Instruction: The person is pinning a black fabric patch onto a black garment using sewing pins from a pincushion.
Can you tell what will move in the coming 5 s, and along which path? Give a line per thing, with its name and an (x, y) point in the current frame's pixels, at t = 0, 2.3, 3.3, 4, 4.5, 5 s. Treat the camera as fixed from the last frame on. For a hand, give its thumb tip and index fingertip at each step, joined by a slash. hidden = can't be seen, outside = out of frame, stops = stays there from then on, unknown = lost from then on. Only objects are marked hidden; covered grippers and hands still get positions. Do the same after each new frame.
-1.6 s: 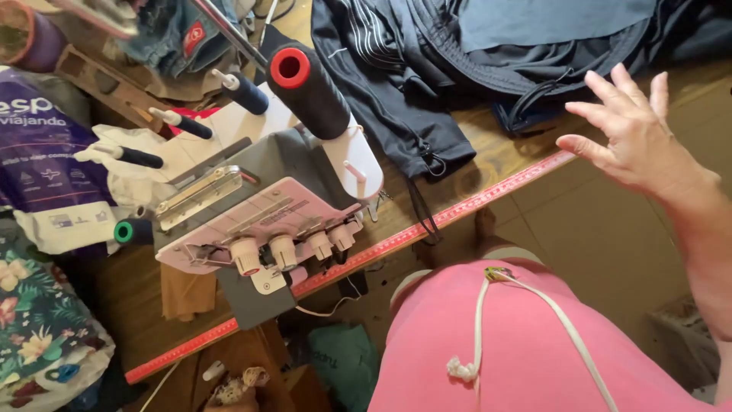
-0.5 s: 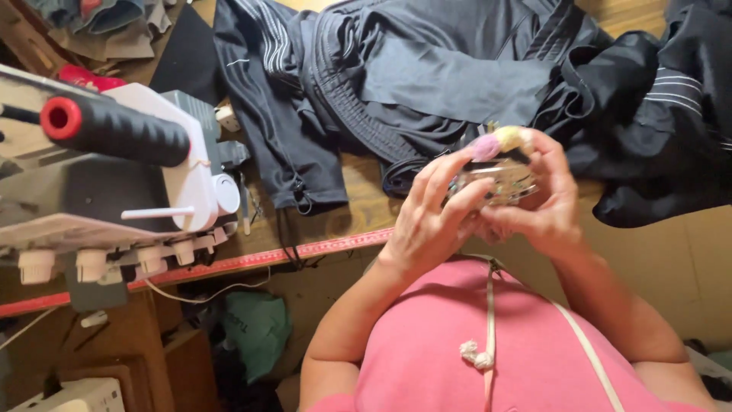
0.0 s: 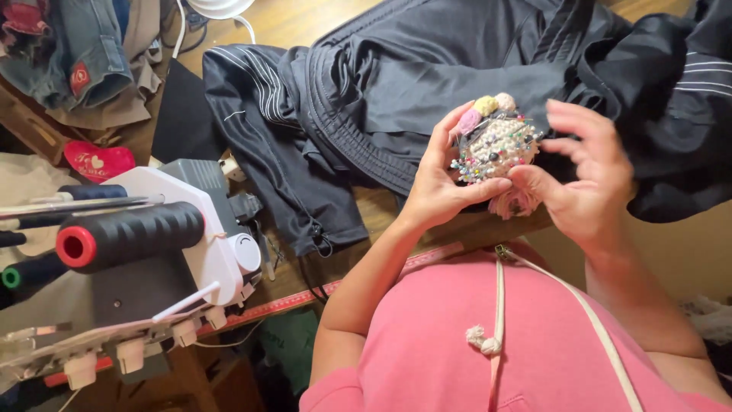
knitted pincushion: (499, 151) (642, 22) (623, 32) stops
black fabric patch: (440, 94) (440, 94) (486, 105) (452, 100) (457, 104) (461, 104)
left hand: (506, 189)/(473, 109) (461, 130)/(466, 116) (454, 133)/(448, 129) (390, 146)/(383, 127) (358, 119)/(369, 124) (352, 109)/(362, 128)
right hand: (519, 170)/(552, 120) (616, 30)/(594, 47) (542, 124)/(550, 121) (485, 118)/(494, 120) (493, 128)/(497, 127) (519, 127)/(495, 133)

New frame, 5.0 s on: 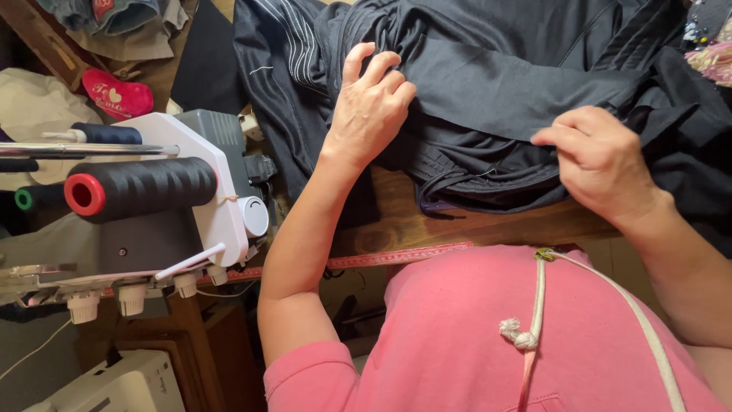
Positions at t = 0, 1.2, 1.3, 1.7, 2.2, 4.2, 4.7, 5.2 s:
black fabric patch: (509, 94) (501, 106) (496, 104) (512, 103) (519, 109) (513, 113) (507, 113) (497, 102)
black garment with white stripes: (486, 140) (486, 140) (486, 140) (488, 60) (485, 58) (475, 51) (494, 31) (494, 31)
sewing pin with green head: hidden hidden hidden hidden hidden hidden (501, 52) (516, 46)
left hand: (390, 81)/(396, 104) (448, 66)/(444, 51) (442, 67)/(434, 50) (449, 85)/(449, 93) (456, 116)/(461, 122) (420, 81)/(407, 42) (450, 156)/(434, 132) (425, 77)/(417, 77)
right hand: (569, 132)/(541, 134) (504, 31)/outside (505, 23)/outside (510, 2)/(521, 15) outside/(519, 15) unknown

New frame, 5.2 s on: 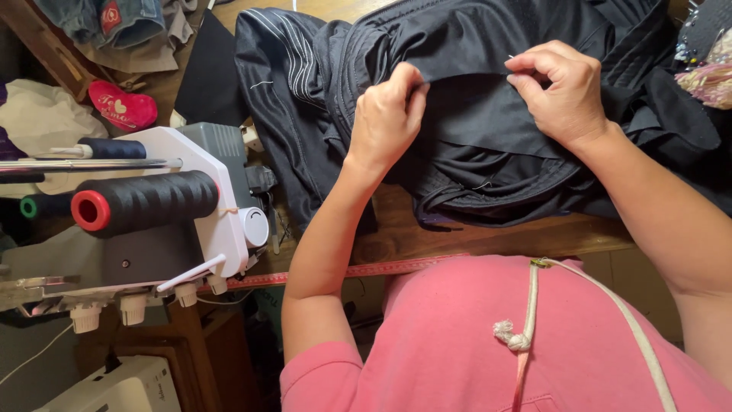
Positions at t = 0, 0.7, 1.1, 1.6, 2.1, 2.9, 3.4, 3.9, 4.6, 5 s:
black fabric patch: (492, 112) (493, 103) (529, 115) (540, 115) stops
sewing pin with green head: (511, 57) (529, 86) (584, 58) (580, 54) (537, 82) (528, 77) (527, 75) (520, 78) (531, 71) (530, 77)
left hand: (422, 87)/(414, 87) (420, 96)/(416, 63) (521, 165)/(522, 94) (526, 167)/(530, 100) (529, 156)/(534, 93) (533, 158)/(532, 91) (531, 160)/(532, 90) (530, 160)/(516, 96) (532, 156)/(530, 87) (534, 159)/(535, 88)
right hand: (511, 71)/(509, 66) (513, 134)/(525, 94) (557, 109)/(578, 64) (570, 84)/(569, 63) (555, 76)/(546, 77) (545, 65)/(538, 69) (536, 68)/(532, 68) (524, 80)/(521, 74) (552, 74)/(542, 59) (583, 64)/(582, 49)

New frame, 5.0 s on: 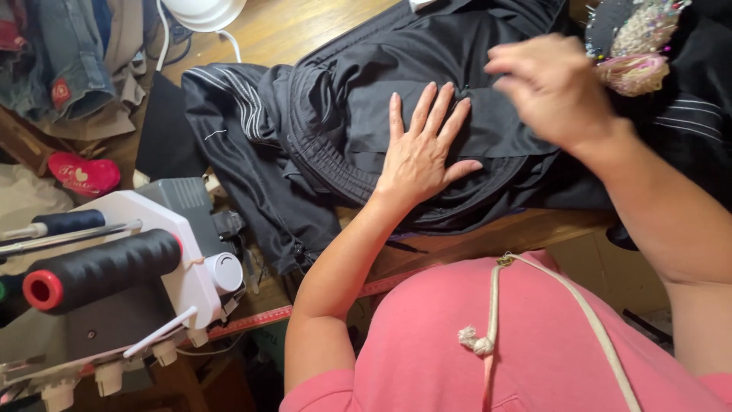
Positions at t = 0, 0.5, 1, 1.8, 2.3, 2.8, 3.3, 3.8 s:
black fabric patch: (485, 121) (485, 121) (464, 115) (439, 135) (416, 126) (405, 129) (409, 140) (409, 140)
sewing pin with red head: hidden hidden (539, 56) (443, 115) (435, 107) (417, 88) (419, 86) (419, 98)
left hand: (481, 163)/(467, 100) (488, 169)/(468, 97) (367, 105)/(352, 86) (420, 160)/(424, 170) (359, 118)/(367, 103) (378, 113)/(383, 110) (439, 149)/(416, 104) (440, 152)/(418, 103)
right hand: (504, 73)/(498, 61) (658, 9)/(675, 3) (532, 39)/(537, 47) (450, 116)/(457, 112) (445, 111)/(454, 110) (423, 84)/(432, 84) (425, 78)/(435, 83) (428, 89)/(437, 92)

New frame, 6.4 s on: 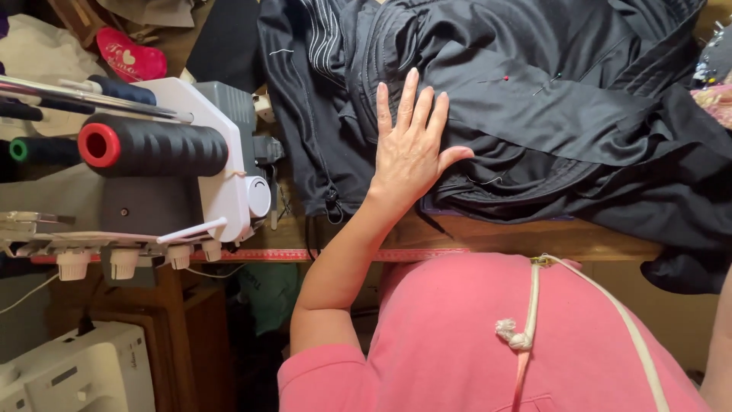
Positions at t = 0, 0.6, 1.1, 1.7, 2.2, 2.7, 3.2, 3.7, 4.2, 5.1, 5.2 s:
black fabric patch: (543, 112) (543, 112) (553, 117) (542, 108) (541, 115) (544, 114) (542, 115) (498, 106) (571, 130) stops
sewing pin with dark head: hidden (604, 69) (452, 87) (474, 95) (454, 92) (450, 94) (448, 98) hidden hidden (446, 95) (446, 95)
left hand: (476, 153)/(442, 95) (439, 101)/(430, 60) (441, 102)/(418, 59) (454, 123)/(464, 133) (420, 118)/(430, 112) (435, 108)/(431, 105) (436, 108)/(431, 98) (462, 110)/(458, 96) (495, 150)/(495, 82) (538, 185)/(548, 138) (544, 166)/(541, 145)

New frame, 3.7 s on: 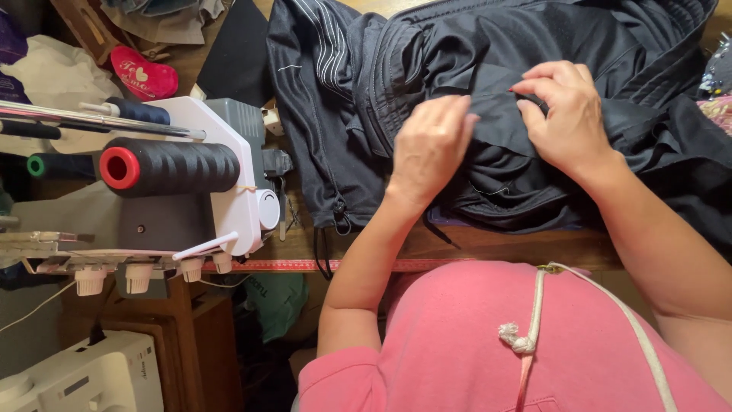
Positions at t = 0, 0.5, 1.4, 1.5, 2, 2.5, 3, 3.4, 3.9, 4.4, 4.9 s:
black fabric patch: (509, 112) (582, 135) stops
silver sewing pin: hidden hidden hidden hidden hidden (641, 89) (579, 102) (588, 97) (571, 106) (569, 106) (575, 96)
left hand: (472, 116)/(468, 103) (505, 155)/(504, 88) (549, 190)/(558, 143) (554, 171)/(552, 150) (557, 150)/(569, 128) (553, 151)/(563, 132) (555, 150)/(576, 119) stops
right hand: (523, 101)/(515, 91) (520, 179)/(537, 132) (566, 172)/(582, 134) (603, 147)/(616, 127) outside (685, 58)/(681, 83) (588, 91)/(601, 95) (595, 86)/(610, 89) (584, 92)/(603, 92) (576, 93)/(592, 95) (584, 84)/(603, 88)

